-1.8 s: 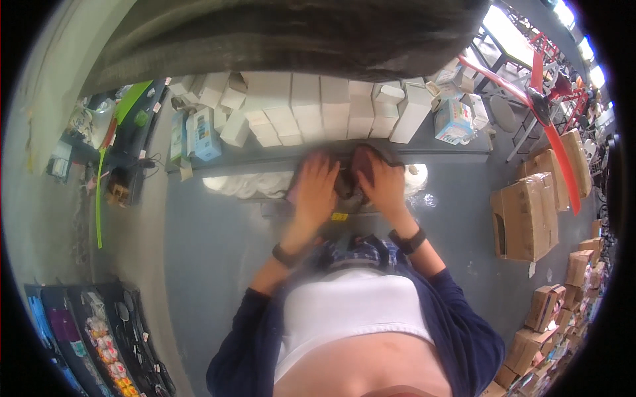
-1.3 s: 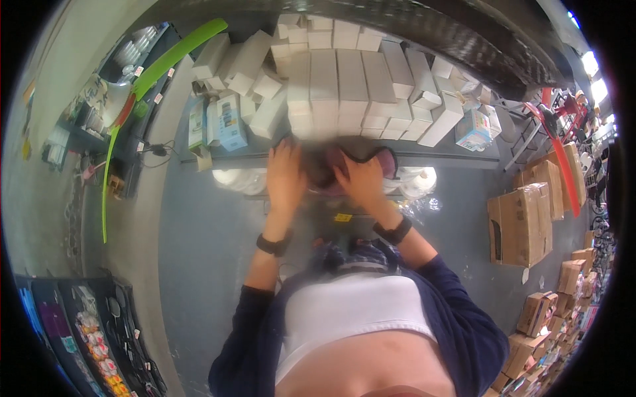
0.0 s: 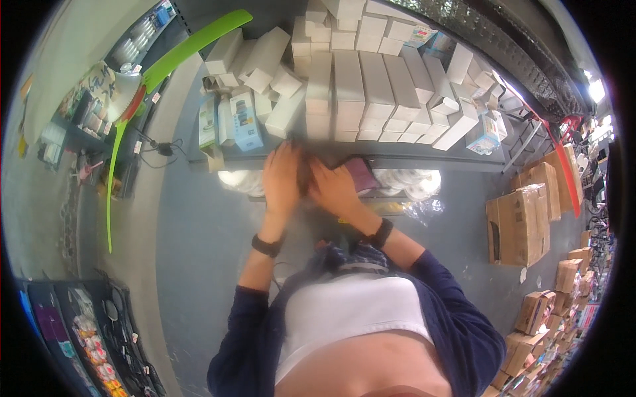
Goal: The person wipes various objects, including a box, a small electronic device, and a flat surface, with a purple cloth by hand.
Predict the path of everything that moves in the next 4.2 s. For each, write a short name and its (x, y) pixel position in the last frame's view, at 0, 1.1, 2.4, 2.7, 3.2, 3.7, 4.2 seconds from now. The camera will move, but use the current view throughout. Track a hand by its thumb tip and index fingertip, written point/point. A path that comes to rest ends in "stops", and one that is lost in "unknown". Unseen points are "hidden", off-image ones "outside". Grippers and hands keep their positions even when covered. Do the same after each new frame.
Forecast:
purple and gray cloth: (333, 173) (315, 166) (372, 168) (409, 168) (423, 161) (417, 173) (413, 174)
left hand: (291, 170)/(298, 145) (288, 179)/(288, 156) (357, 178)/(369, 158) (383, 172)/(400, 152) (391, 176)/(408, 157) (403, 188)/(416, 165) (402, 183)/(413, 161)
right hand: (313, 182)/(310, 160) (298, 177)/(295, 150) (374, 181)/(376, 159) (411, 174)/(420, 158) (414, 157)/(426, 138) (419, 172)/(426, 155) (412, 191)/(417, 172)

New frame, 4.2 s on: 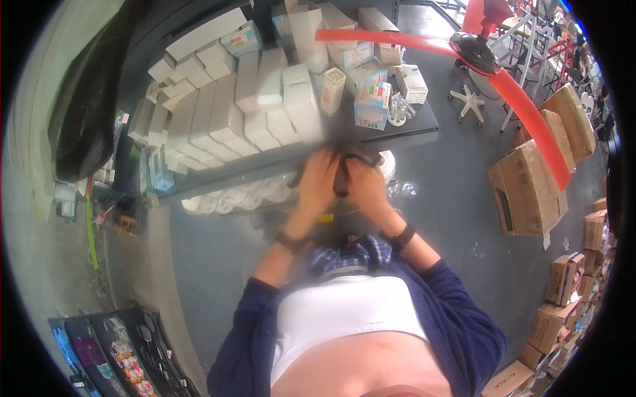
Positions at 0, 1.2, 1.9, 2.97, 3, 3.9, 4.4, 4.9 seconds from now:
purple and gray cloth: (343, 167) (313, 167) (242, 195) (236, 190) (234, 190) (221, 185) (217, 186) (219, 190)
left hand: (333, 179)/(335, 154) (286, 189)/(283, 163) (227, 230)/(222, 218) (194, 171)/(189, 163) (193, 171)/(189, 163) (185, 194)/(165, 181) (186, 193)/(169, 179) (179, 192)/(159, 179)
right hand: (348, 185)/(348, 163) (306, 182)/(301, 167) (231, 193)/(226, 163) (218, 188)/(213, 177) (210, 189)/(204, 178) (213, 188)/(211, 171) (214, 193)/(209, 183) (218, 193)/(217, 181)

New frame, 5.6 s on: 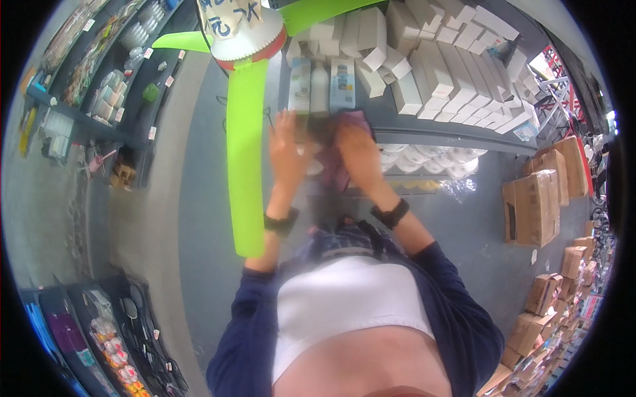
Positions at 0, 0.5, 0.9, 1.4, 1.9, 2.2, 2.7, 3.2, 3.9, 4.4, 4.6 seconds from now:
purple and gray cloth: (343, 144) (380, 133) (356, 137) (335, 149) (353, 137) (383, 133) (426, 136) (451, 139) (462, 138) (473, 142) (474, 141)
left hand: (310, 137)/(293, 113) (337, 160)/(340, 138) (342, 169)/(337, 156) (300, 165)/(301, 156) (335, 161)/(344, 137) (366, 159)/(374, 129) (415, 157)/(426, 128) (442, 158)/(451, 138) (450, 163)/(455, 142) (464, 153)/(468, 130) (465, 154)/(469, 131)
right hand: (343, 150)/(340, 134) (370, 118)/(374, 105) (345, 155)/(344, 138) (321, 157)/(321, 137) (368, 151)/(372, 132) (398, 146)/(401, 130) (440, 148)/(442, 133) (466, 149)/(469, 135) (476, 151)/(478, 138) (478, 148)/(479, 133) (479, 150)/(484, 133)

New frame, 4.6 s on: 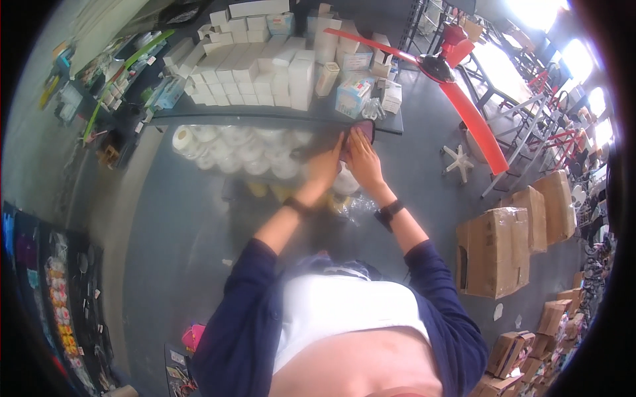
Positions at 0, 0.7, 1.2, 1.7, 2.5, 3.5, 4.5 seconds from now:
purple and gray cloth: (344, 142) (338, 146) (342, 147) (337, 137) (341, 155) (332, 132) (277, 149)
left hand: (338, 159)/(340, 132) (338, 160)/(339, 134) (339, 164)/(340, 134) (335, 155)/(330, 127) (344, 180)/(338, 150) (333, 153)/(324, 127) (299, 126)/(277, 115)
right hand: (349, 152)/(352, 131) (348, 163)/(350, 142) (348, 163)/(350, 143) (342, 150)/(344, 128) (348, 162)/(350, 141) (337, 146)/(333, 133) (343, 112)/(345, 81)

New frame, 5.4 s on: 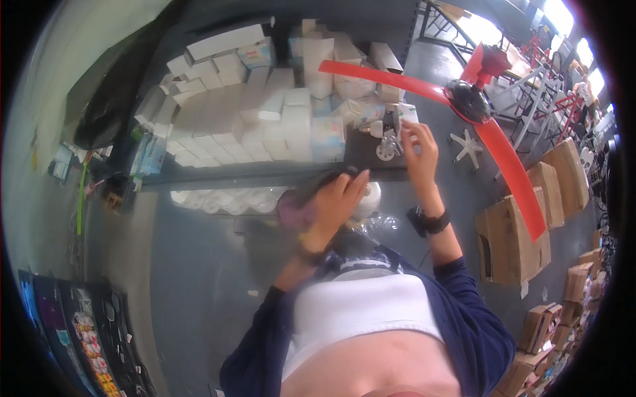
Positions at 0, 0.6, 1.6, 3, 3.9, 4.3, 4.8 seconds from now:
purple and gray cloth: (313, 197) (339, 192) (335, 237) (355, 177) (354, 181) (347, 191) (358, 182)
small white carton: (405, 121) (401, 123) (366, 189) (350, 130) (352, 139) stops
clear round plastic device: (387, 148) (376, 148) (372, 142) hidden (370, 141) stops
left hand: (359, 186)/(357, 167) (381, 154)/(368, 142) (365, 212)/(353, 185) (360, 162)/(358, 149) (344, 164)/(340, 152) (341, 184)/(337, 170) (368, 183)/(371, 167)
right hand: (397, 138)/(402, 123) (398, 130)/(416, 109) (374, 214)/(373, 169) (365, 148)/(355, 130) (356, 157)/(353, 130) (399, 135)/(394, 124) (385, 150)/(389, 138)

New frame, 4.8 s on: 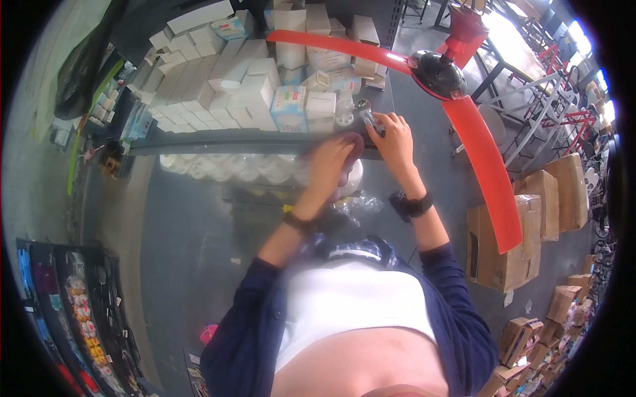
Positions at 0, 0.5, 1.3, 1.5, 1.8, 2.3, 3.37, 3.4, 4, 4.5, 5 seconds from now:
purple and gray cloth: (338, 159) (350, 154) (353, 153) (350, 146) (363, 163) (358, 150) (367, 155) (368, 154) (399, 178) (413, 152) (386, 157)
small clear tube with metal tip: (370, 117) (368, 109) (368, 89) (349, 97) (349, 105) (349, 105) (354, 114) stops
left hand: (348, 161)/(351, 145) (363, 157)/(366, 136) (365, 158)/(370, 139) (381, 146)/(381, 127) (381, 114)/(373, 96) (381, 115)/(375, 99) (386, 147)/(393, 140) (386, 149)/(394, 141) (402, 145)/(408, 134) (376, 141)/(372, 134) (378, 164)/(374, 153)
right hand: (368, 129)/(375, 117) (372, 113)/(379, 102) (372, 93)/(373, 90) (348, 107)/(351, 91) (374, 116)/(376, 99) (379, 149)/(386, 119) (366, 123)/(356, 106) (364, 124)/(353, 107) (409, 160)/(403, 160) (426, 133)/(426, 133) (429, 139)/(430, 142)

